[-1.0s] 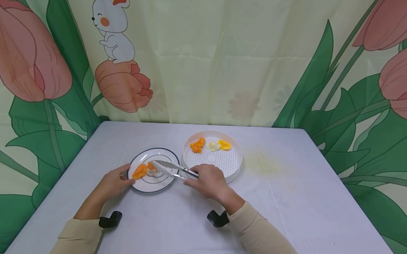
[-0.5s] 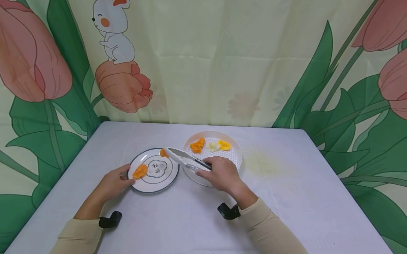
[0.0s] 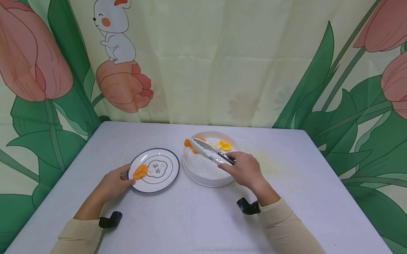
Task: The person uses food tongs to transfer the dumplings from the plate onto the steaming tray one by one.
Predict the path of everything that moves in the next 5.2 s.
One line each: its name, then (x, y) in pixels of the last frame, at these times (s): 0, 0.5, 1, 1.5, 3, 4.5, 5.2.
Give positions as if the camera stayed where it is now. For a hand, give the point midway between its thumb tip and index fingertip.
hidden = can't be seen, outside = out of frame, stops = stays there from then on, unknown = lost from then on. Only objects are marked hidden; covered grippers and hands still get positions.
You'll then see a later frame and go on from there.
metal food tongs: (211, 152) (226, 152) (227, 153) (227, 153) (181, 166) (159, 175) (164, 171)
small orange dumpling: (188, 143) (204, 143) (207, 146) (207, 154) stops
long orange dumpling: (141, 171) (141, 171) (141, 171) (141, 171) (141, 171) (141, 169) (145, 164)
right hand: (224, 161) (239, 161) (240, 162) (239, 162) (194, 173) (174, 183) (178, 179)

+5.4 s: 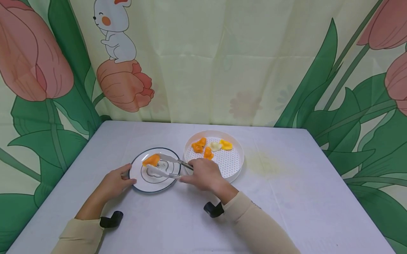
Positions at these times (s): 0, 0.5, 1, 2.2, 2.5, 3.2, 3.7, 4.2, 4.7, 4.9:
metal food tongs: (172, 168) (196, 158) (222, 155) (236, 159) (237, 158) (233, 151) (210, 156) (191, 170) (178, 179) (176, 181)
long orange dumpling: (152, 160) (176, 148) (203, 143) (220, 150) (221, 153) stops
left hand: (133, 174) (133, 174) (133, 174) (133, 174) (133, 174) (133, 174) (133, 173) (130, 163) (133, 162) (133, 162)
right hand: (186, 176) (209, 165) (235, 164) (252, 169) (252, 167) (244, 160) (221, 169) (203, 183) (190, 193) (189, 194)

